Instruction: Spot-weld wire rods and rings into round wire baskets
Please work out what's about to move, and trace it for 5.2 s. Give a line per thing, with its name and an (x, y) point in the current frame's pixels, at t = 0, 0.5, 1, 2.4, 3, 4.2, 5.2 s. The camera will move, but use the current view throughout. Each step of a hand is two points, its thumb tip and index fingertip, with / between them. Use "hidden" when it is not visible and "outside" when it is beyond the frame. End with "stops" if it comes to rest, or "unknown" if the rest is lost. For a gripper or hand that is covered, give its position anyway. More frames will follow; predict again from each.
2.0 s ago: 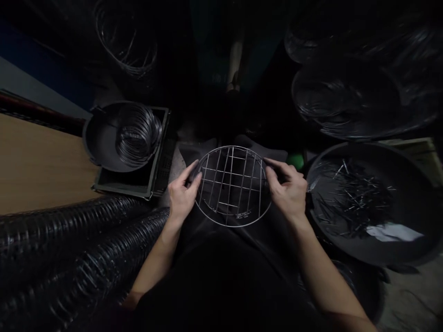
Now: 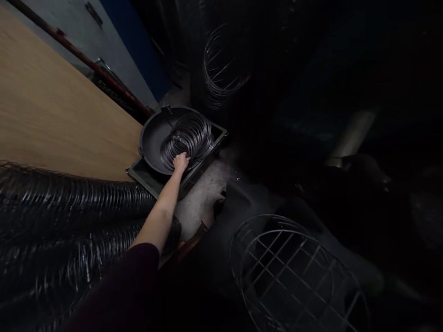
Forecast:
round wire basket: (298, 277) (279, 257) (278, 254) (269, 235) (286, 238) (270, 234) (286, 230)
wire ring: hidden hidden (165, 149) (283, 269) (290, 271) (289, 279) (297, 271)

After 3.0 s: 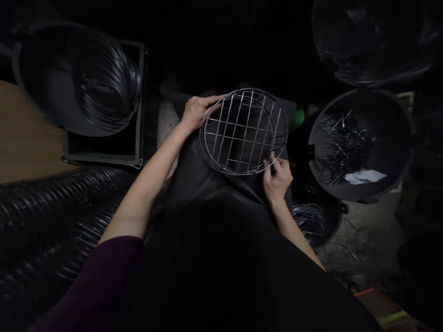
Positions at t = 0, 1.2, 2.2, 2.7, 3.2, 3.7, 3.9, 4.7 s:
round wire basket: (244, 132) (231, 135) (240, 124) (208, 129) (216, 93) (230, 105) (235, 105) (235, 68)
short wire rod: hidden hidden hidden hidden hidden (342, 123) (272, 111) (251, 37)
left hand: (222, 105)/(223, 98) (224, 101)/(232, 89) (225, 98)/(227, 91) (237, 89)/(231, 79) (227, 115)/(234, 24) (230, 118)/(236, 54) (231, 116)/(245, 67) (225, 68)/outside
right hand: (265, 162)/(265, 153) (274, 148)/(279, 132) (232, 167)/(270, 147) (330, 146)/(327, 144) (319, 151)/(323, 146) (327, 131)/(328, 130) (277, 112)/(270, 113) (263, 56)/(246, 47)

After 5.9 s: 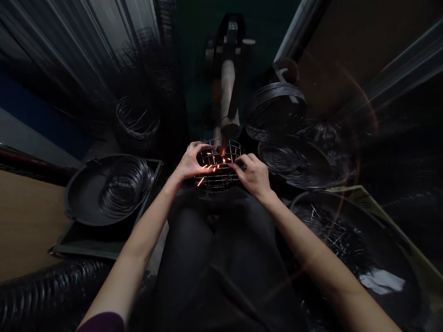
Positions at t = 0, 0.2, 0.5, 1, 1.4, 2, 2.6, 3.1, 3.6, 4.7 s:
round wire basket: (219, 166) (218, 165) (216, 161) (217, 158) (217, 157) (216, 162) (217, 180) (223, 183) (222, 182) (219, 173)
left hand: (212, 169)/(211, 147) (211, 167)/(211, 145) (209, 160)/(210, 139) (198, 171)/(183, 148) (200, 172)/(187, 147) (200, 184)/(184, 152) (210, 194)/(204, 168) (216, 196)/(218, 171) (214, 195)/(215, 172) (216, 179)/(214, 157)
right hand: (231, 161)/(235, 163) (231, 160)/(234, 161) (227, 152)/(231, 152) (268, 178)/(255, 189) (250, 221)/(251, 225) (307, 251)/(308, 247) (317, 247)/(320, 246) (259, 212)/(260, 211) (223, 193)/(218, 184) (229, 175)/(220, 169)

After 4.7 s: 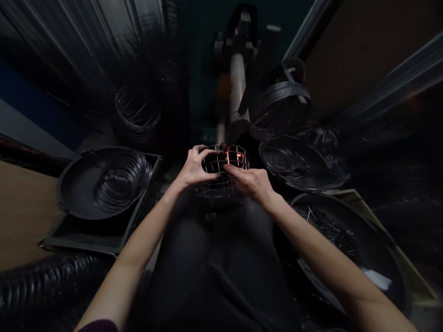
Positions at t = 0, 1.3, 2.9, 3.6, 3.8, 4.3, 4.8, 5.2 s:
round wire basket: (221, 170) (218, 154) (217, 179) (222, 176) (224, 172) (223, 169) (221, 163) (220, 157)
left hand: (218, 176)/(217, 153) (202, 172)/(186, 141) (210, 193)/(210, 165) (214, 189)/(217, 166) (216, 183)/(218, 160) (215, 175)/(217, 152) (216, 164)/(215, 143) (215, 156)/(212, 131)
right hand: (231, 172)/(222, 165) (291, 240)/(294, 242) (289, 218)/(291, 207) (226, 189)/(219, 181) (230, 181)/(223, 174) (227, 173)/(222, 166) (235, 160)/(235, 160) (240, 146)/(243, 149)

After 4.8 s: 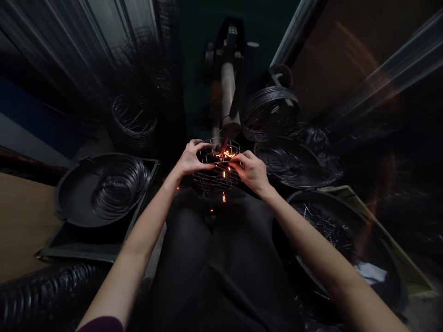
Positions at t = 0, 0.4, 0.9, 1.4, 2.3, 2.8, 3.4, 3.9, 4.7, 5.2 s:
round wire basket: (217, 165) (217, 159) (213, 157) (211, 180) (219, 171) (217, 171) (217, 166) (215, 159) (220, 151) (215, 150)
left hand: (213, 167)/(211, 146) (211, 159)/(208, 135) (197, 172)/(180, 149) (201, 191)/(205, 168) (209, 180)/(212, 157) (209, 174)/(212, 152) (209, 165)/(211, 145) (207, 158)/(207, 138) (203, 177)/(197, 144) (202, 174)/(190, 143)
right hand: (231, 162)/(231, 162) (235, 148)/(238, 151) (254, 232)/(253, 235) (215, 187)/(216, 187) (225, 177)/(218, 171) (230, 170)/(225, 166) (229, 160)/(229, 158) (227, 152)/(227, 150) (306, 227)/(306, 225) (294, 225)/(298, 228)

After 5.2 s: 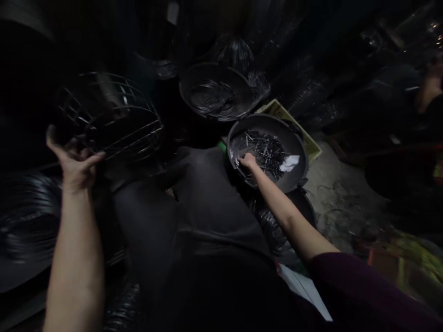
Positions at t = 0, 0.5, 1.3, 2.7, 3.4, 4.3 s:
round wire basket: (111, 120) (116, 165) (137, 154) (117, 134) (111, 156) (128, 149)
left hand: (110, 162)/(56, 125) (118, 181)/(63, 151) (137, 172)/(121, 147) (114, 134)/(90, 106) (105, 174)/(56, 146) (127, 162)/(109, 135)
right hand: (240, 161)/(244, 161) (238, 159)/(246, 160) (146, 165)/(137, 159) (126, 118)/(128, 116) (127, 188)/(132, 167) (139, 153)/(128, 148)

